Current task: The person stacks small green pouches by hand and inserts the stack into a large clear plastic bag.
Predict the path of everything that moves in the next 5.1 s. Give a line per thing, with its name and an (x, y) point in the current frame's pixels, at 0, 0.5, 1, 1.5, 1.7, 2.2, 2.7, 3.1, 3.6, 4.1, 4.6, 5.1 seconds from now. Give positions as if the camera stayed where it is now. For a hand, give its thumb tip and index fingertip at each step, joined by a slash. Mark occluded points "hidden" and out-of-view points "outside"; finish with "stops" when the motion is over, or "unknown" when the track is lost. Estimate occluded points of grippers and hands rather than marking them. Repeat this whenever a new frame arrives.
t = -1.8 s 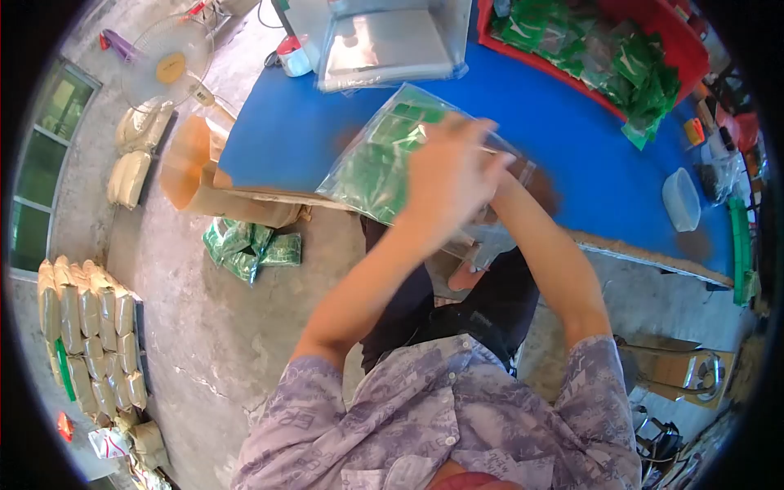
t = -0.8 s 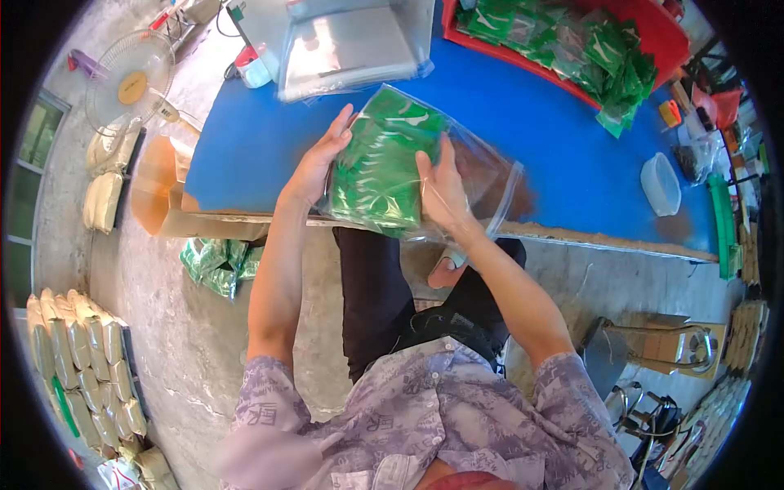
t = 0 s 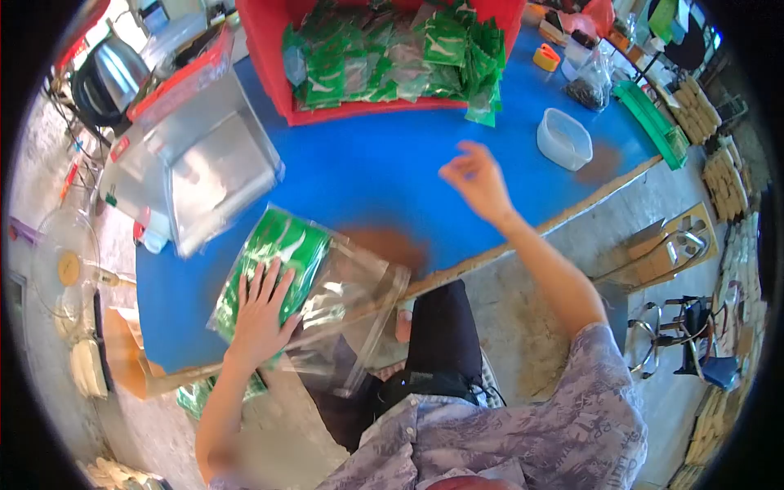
large clear plastic bag: (306, 298) (284, 277) (280, 280) (279, 290) (279, 282) (290, 278) (290, 278) (290, 278) (290, 278) (290, 278) (276, 295) (214, 309)
stack of green pouches: (288, 251) (264, 247) (261, 252) (261, 254) (261, 248) (268, 251) (268, 251) (268, 251) (268, 251) (268, 251) (258, 258) (213, 276)
red plastic bin: (382, 49) (382, 49) (382, 49) (382, 49) (382, 49) (382, 49) (390, 25) (399, 38) (422, 99) stops
heap of loose green pouches: (394, 59) (394, 59) (380, 53) (378, 55) (380, 73) (370, 90) (389, 78) (400, 97) (392, 101) (400, 129) (391, 154) (392, 157)
left hand: (297, 318)/(288, 272) (287, 298)/(283, 260) (253, 301)/(246, 277) (266, 302)/(259, 283) (298, 290)/(290, 261) (294, 100)/(259, 97) (297, 87)/(278, 82) (419, 211)/(397, 144) (423, 211)/(393, 150) (448, 231)/(410, 177) (279, 274)/(240, 260) (240, 304)/(215, 287)
right hand: (441, 173)/(459, 147) (453, 66)/(486, 56) (452, 43)/(473, 35) (440, 61)/(440, 60) (354, 108)/(367, 106) (380, 49)/(388, 31) (503, 56)/(515, 59) (489, 71)/(518, 55) (359, 58)/(375, 28) (412, 125)/(419, 91) (374, 215)/(390, 168) (345, 264)/(353, 207)

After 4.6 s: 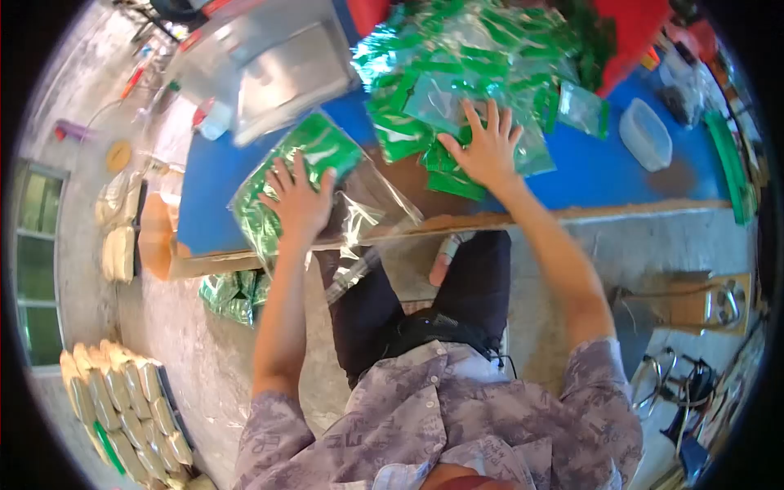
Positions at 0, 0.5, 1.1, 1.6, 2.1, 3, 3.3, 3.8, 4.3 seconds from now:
large clear plastic bag: (321, 196) (254, 195) stops
stack of green pouches: (312, 156) (263, 163) stops
left hand: (329, 174)/(294, 154) (281, 191)/(261, 170) (355, 255)/(356, 249) (351, 273)/(350, 255) (368, 258)/(371, 245) (369, 266)/(373, 250) (364, 265)/(368, 248) (356, 278)/(351, 255) (336, 259)/(368, 246)
right hand: (441, 138)/(467, 97) (398, 175)/(420, 121) (409, 209)/(414, 165) (411, 210)/(414, 167) (401, 251)/(386, 228) (403, 288)/(394, 223) (412, 241)/(414, 192) (418, 236)/(409, 215) (373, 237)/(375, 217)

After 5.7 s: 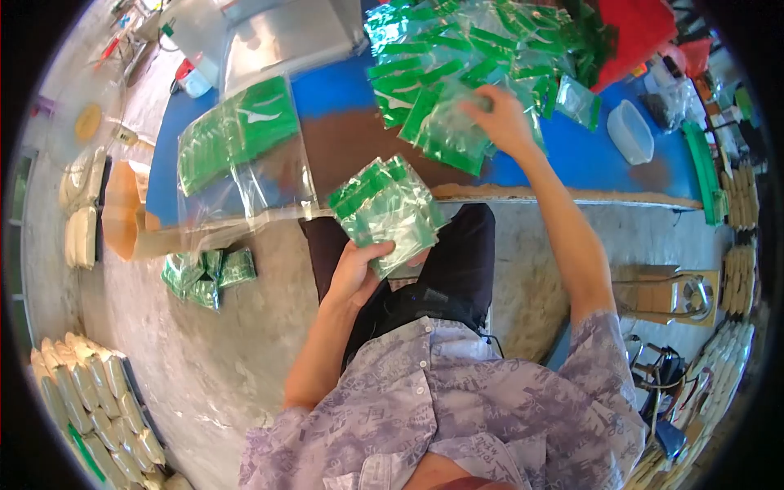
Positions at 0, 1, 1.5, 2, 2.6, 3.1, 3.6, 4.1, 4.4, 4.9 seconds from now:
stack of green pouches: (387, 213) (393, 277) (359, 211) (346, 226) (369, 208) (350, 223) (367, 216) (366, 218) (344, 235) (348, 207)
left hand: (394, 243)/(394, 219) (372, 284)/(377, 259) (363, 236)/(364, 217) (358, 266)/(346, 227) (379, 237)/(374, 213) (355, 256)/(364, 226) (378, 255)/(376, 224) (376, 249)/(372, 224) (345, 280)/(347, 245) (353, 248)/(351, 219)
right hand: (462, 111)/(478, 92) (412, 243)/(410, 234) (421, 211)/(419, 175) (416, 212)/(407, 180) (421, 241)/(415, 184) (435, 199)/(442, 176) (445, 167)/(455, 125) (400, 135)/(407, 101) (396, 199)/(398, 176) (392, 182)/(394, 188)

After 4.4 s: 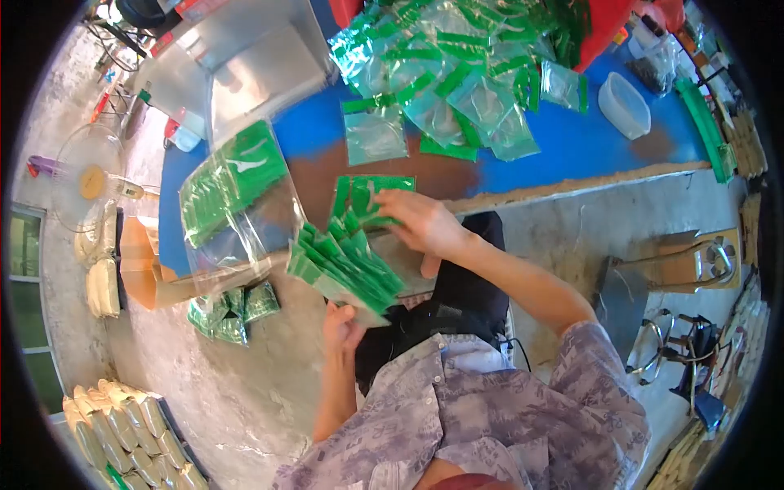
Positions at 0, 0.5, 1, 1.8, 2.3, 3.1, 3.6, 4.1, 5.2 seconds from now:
stack of green pouches: (345, 267) (342, 242) (356, 240) (350, 252) (354, 253) (373, 243) (362, 236) (369, 239) (365, 251)
left hand: (351, 311)/(351, 275) (353, 281)/(349, 251) (367, 272)/(360, 248) (355, 296)/(364, 259) (372, 297)/(361, 259) (376, 291)/(377, 261) (370, 276)/(367, 249) (367, 276)/(372, 248) (366, 290)/(365, 261)
right hand: (387, 227)/(386, 204) (379, 212)/(384, 216) (411, 216)/(409, 195) (408, 216)/(404, 206) (444, 199)/(458, 148) (451, 199)/(464, 164) (442, 196)/(445, 164) (451, 218)/(461, 171) (464, 253)/(441, 258)

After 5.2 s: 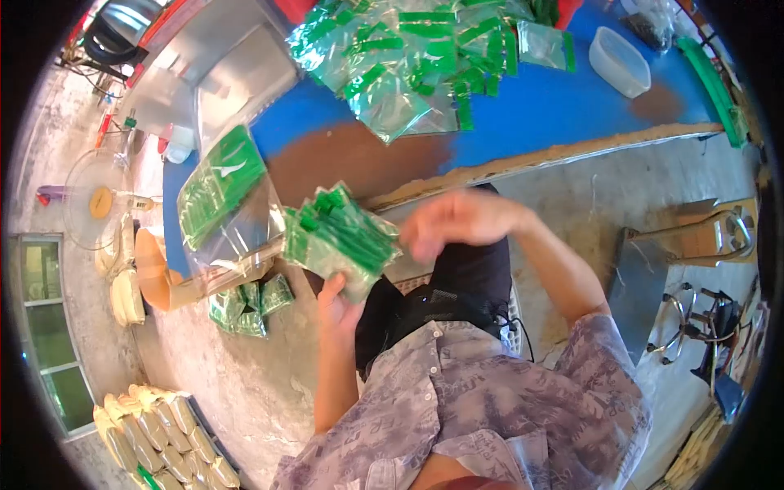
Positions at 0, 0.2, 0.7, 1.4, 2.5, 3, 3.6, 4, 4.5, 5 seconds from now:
stack of green pouches: (339, 239) (340, 230) (330, 237) (301, 249) (326, 227) (323, 226) (327, 227) (289, 173) (314, 137) (318, 154)
left hand: (340, 278)/(344, 249) (344, 269)/(345, 237) (332, 272)/(332, 243) (307, 290)/(310, 260) (327, 275)/(333, 243) (323, 274)/(333, 243) (329, 269)/(336, 239) (332, 223)/(303, 184) (329, 185)/(266, 134) (259, 151)/(255, 114)
right hand: (424, 235)/(407, 242) (395, 144)/(387, 117) (375, 200)/(382, 177) (332, 191)/(330, 176) (357, 159)/(364, 133) (356, 172)/(353, 183) (345, 189)/(355, 148) (327, 219)/(318, 125) (338, 188)/(335, 115) (343, 187)/(344, 121)

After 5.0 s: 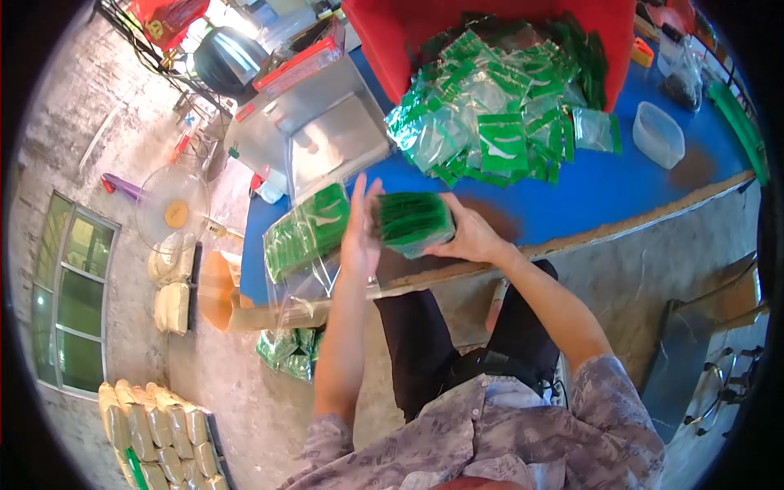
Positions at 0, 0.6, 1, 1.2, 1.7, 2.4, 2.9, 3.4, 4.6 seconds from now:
stack of green pouches: (414, 222) (416, 220) (412, 212) (412, 226) (413, 225) (423, 217) (427, 214) (428, 224) (434, 320)
left hand: (372, 211)/(363, 179) (363, 200)/(384, 184) (348, 224)/(379, 193) (358, 212)/(386, 193) (380, 245)/(381, 196) (433, 252)/(403, 207) (420, 241)/(405, 223) (423, 253)/(391, 217) (394, 308)/(395, 288)
right hand: (430, 252)/(436, 197) (429, 251)/(435, 195) (422, 251)/(433, 187) (425, 257)/(431, 193) (427, 256)/(432, 196) (433, 258)/(427, 211) (429, 238)/(434, 204) (442, 244)/(451, 187) (429, 328)/(427, 293)

